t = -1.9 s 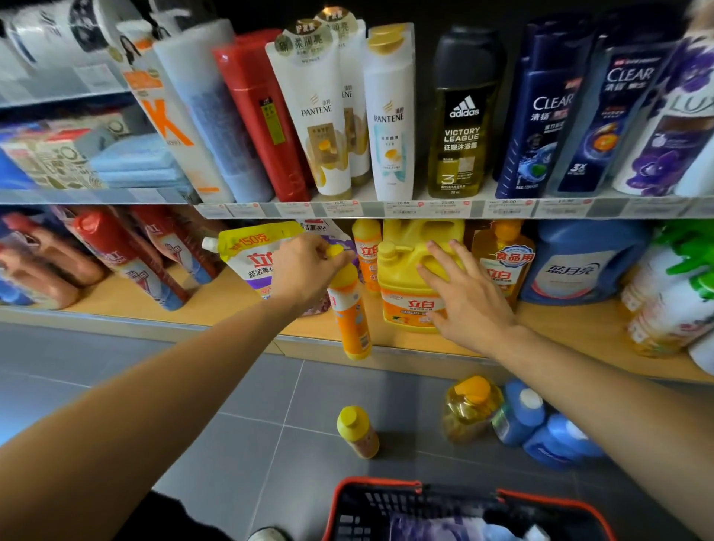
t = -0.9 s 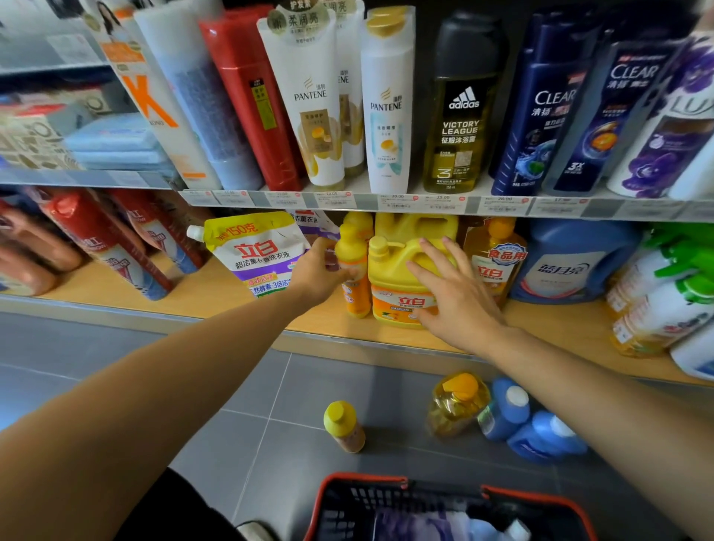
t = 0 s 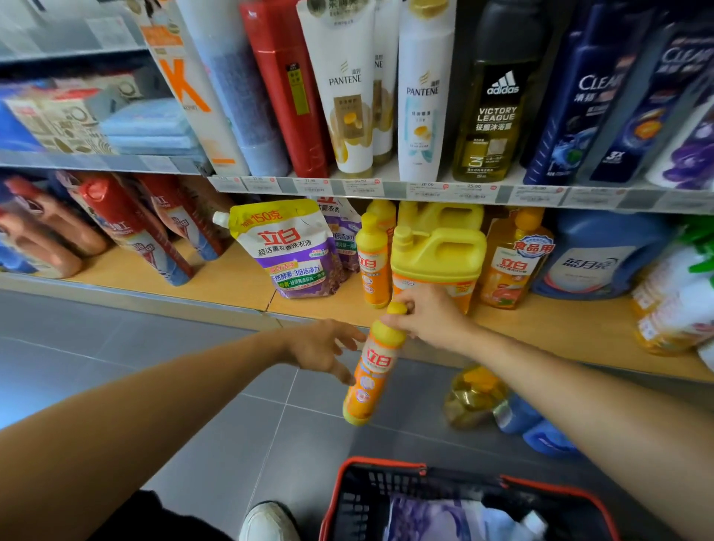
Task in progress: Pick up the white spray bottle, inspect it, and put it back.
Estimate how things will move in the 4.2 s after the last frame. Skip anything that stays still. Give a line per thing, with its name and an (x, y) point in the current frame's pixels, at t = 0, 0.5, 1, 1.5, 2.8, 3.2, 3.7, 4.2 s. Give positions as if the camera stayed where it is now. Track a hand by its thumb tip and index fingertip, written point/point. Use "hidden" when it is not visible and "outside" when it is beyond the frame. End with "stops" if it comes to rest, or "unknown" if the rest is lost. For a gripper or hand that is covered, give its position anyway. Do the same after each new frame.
slim orange dish soap bottle with yellow cap: (374, 365) (391, 300) (361, 275) (373, 276) (449, 311) stops
orange dish soap pump bottle: (514, 261) (514, 261) (514, 261) (516, 259) (581, 370) (530, 420) (558, 472) (552, 450)
left hand: (354, 378)/(368, 340) (392, 323)/(383, 286) (371, 294)/(352, 270) (378, 294)/(354, 284) (564, 416)/(521, 321) (562, 471)/(498, 372) (546, 503)/(533, 438) (564, 488)/(528, 416)
right hand: (381, 319)/(402, 324) (397, 251)/(416, 263) (456, 285)/(450, 222) (507, 249)/(533, 233) (615, 294)/(621, 264) (577, 359)/(592, 348) (598, 371)/(556, 339) (600, 346)/(561, 327)

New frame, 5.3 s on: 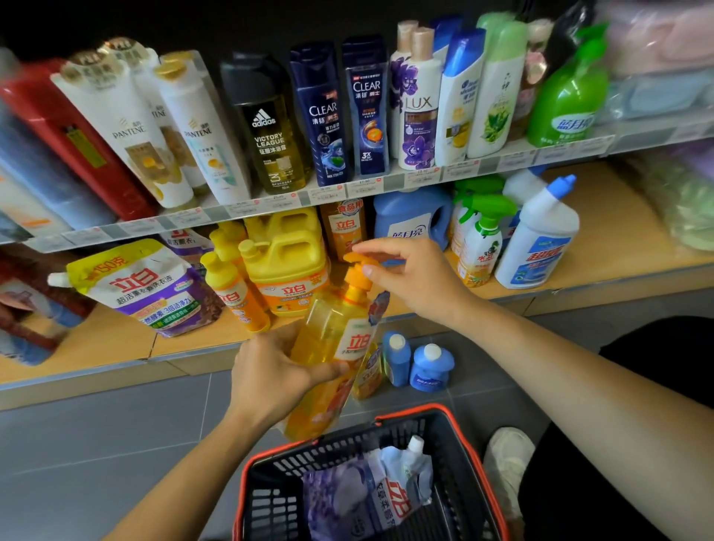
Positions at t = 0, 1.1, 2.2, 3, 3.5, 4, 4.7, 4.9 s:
slim orange dish soap bottle with yellow cap: (235, 293) (235, 293) (235, 293) (235, 293) (235, 293) (235, 293) (202, 293) (220, 291)
orange dish soap pump bottle: (334, 351) (305, 299) (302, 321) (286, 308) (284, 314) (297, 383) (332, 407) (335, 405)
left hand: (350, 362)/(329, 331) (292, 316)/(274, 332) (322, 351)/(291, 295) (290, 319)/(262, 283) (263, 314)/(271, 310) (252, 350)/(237, 333) (242, 311)/(231, 274) (247, 314)/(243, 288)
right hand: (365, 265)/(355, 245) (342, 328)/(343, 268) (336, 314)/(313, 282) (345, 345)/(337, 300) (323, 356)/(331, 308) (312, 395)/(300, 341) (323, 427)/(323, 393) (322, 420)/(323, 391)

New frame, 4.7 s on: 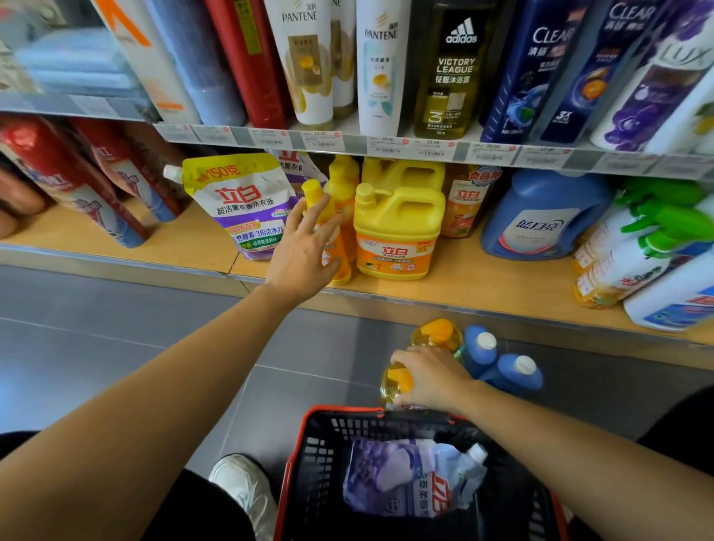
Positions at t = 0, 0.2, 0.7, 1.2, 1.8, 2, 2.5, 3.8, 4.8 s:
slim orange dish soap bottle with yellow cap: (327, 232) (341, 234) (347, 228) stops
orange dish soap pump bottle: (466, 201) (466, 201) (466, 201) (467, 200) (464, 204) (466, 210) (472, 232) (481, 376) (473, 356)
left hand: (341, 259)/(340, 217) (347, 264)/(348, 234) (418, 239)/(417, 192) (425, 234)/(412, 193) (428, 232)/(413, 192) (429, 232)/(414, 192) (428, 232)/(415, 193) (474, 406)/(476, 326) (478, 403)/(439, 308)
right hand: (391, 403)/(396, 368) (395, 397)/(397, 366) (454, 246)/(469, 230) (449, 206)/(486, 183) (453, 190)/(487, 171) (456, 202)/(489, 190) (453, 233)/(474, 203) (535, 296)/(503, 247) (507, 296)/(502, 286)

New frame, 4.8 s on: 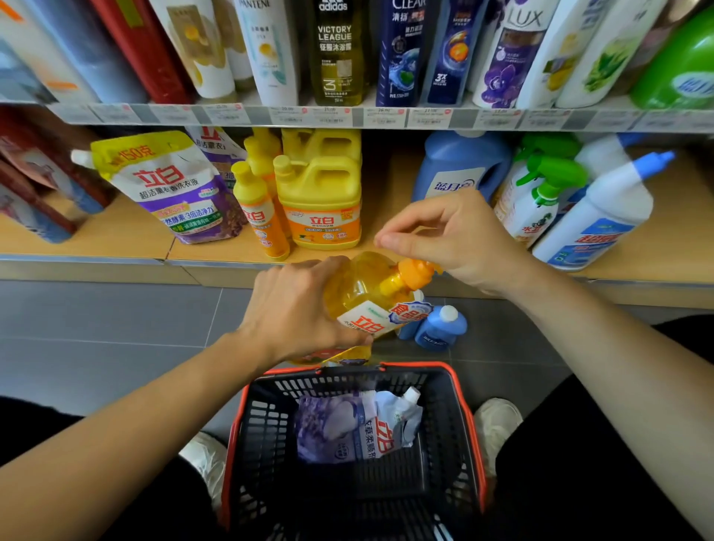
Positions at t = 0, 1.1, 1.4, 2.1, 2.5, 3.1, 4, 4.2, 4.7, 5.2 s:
orange dish soap pump bottle: (368, 298) (343, 275) (317, 230) (333, 222) (354, 273) (342, 251) (359, 254) (343, 241) (319, 234) (319, 222)
left hand: (375, 338)/(345, 262) (362, 287)/(338, 253) (322, 235)/(310, 212) (315, 226)/(301, 260) (352, 324)/(348, 238) (358, 294)/(331, 228) (359, 301)/(336, 232) (356, 287)/(329, 220) (328, 248)/(306, 210) (304, 209)/(270, 169)
right hand: (382, 239)/(376, 230) (407, 217)/(396, 196) (362, 311)/(363, 234) (374, 259)/(389, 201) (362, 292)/(358, 235) (361, 262)/(352, 207) (385, 224)/(406, 216) (395, 219)/(381, 196) (372, 251)/(377, 203) (346, 288)/(347, 243)

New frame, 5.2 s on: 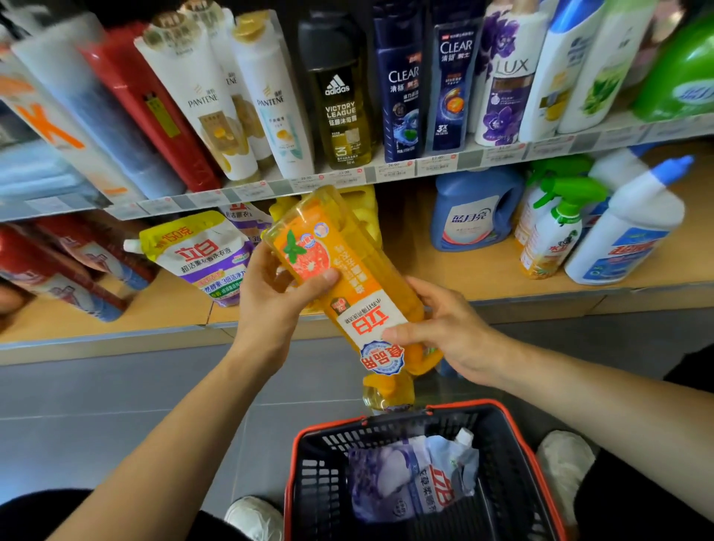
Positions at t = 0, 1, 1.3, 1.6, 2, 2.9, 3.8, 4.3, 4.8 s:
orange dish soap pump bottle: (388, 393) (388, 393) (388, 393) (388, 393) (388, 393) (388, 393) (389, 387) (396, 312) (416, 271)
orange dish soap pump bottle: (351, 284) (395, 260) (429, 240) (416, 253) (413, 248) (404, 198) stops
orange dish soap pump bottle: (407, 352) (407, 352) (407, 352) (407, 352) (401, 340) (390, 288) (406, 251) (410, 245) (410, 245)
left hand: (335, 272)/(298, 236) (345, 269)/(352, 269) (363, 273)/(347, 249) (389, 332)/(379, 312) (405, 341)/(395, 330) (389, 259)/(389, 244) (389, 384)/(380, 368) (392, 306)/(385, 290) (388, 247)/(380, 216)
right hand: (383, 340)/(377, 294) (433, 246)/(465, 215) (425, 248)/(434, 189) (409, 257)/(414, 215) (420, 251)/(426, 215) (395, 312)/(396, 263) (410, 270)/(424, 235) (409, 363)/(408, 292) (408, 286)/(420, 254)

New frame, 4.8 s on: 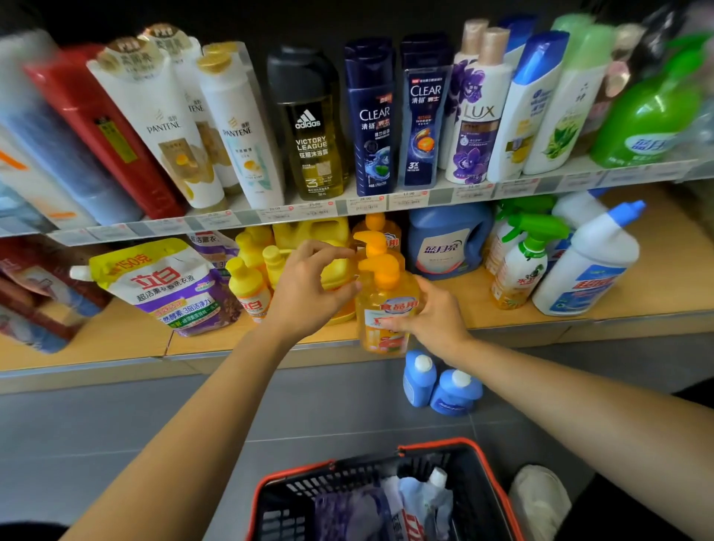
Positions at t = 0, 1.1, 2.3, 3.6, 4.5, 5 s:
orange dish soap pump bottle: (387, 308) (405, 270) stops
large blue laundry detergent jug: (447, 240) (451, 239) (458, 270) (471, 476) (488, 430) (485, 410)
left hand: (359, 282)/(351, 250) (388, 280)/(382, 228) (384, 276)/(383, 233) (372, 322)/(357, 288) (385, 287)/(379, 260) (368, 269)/(376, 253)
right hand: (380, 321)/(392, 288) (446, 266)/(462, 244) (446, 277)/(452, 270) (416, 378)/(442, 373) (437, 365)/(474, 358) (420, 354)/(484, 358)

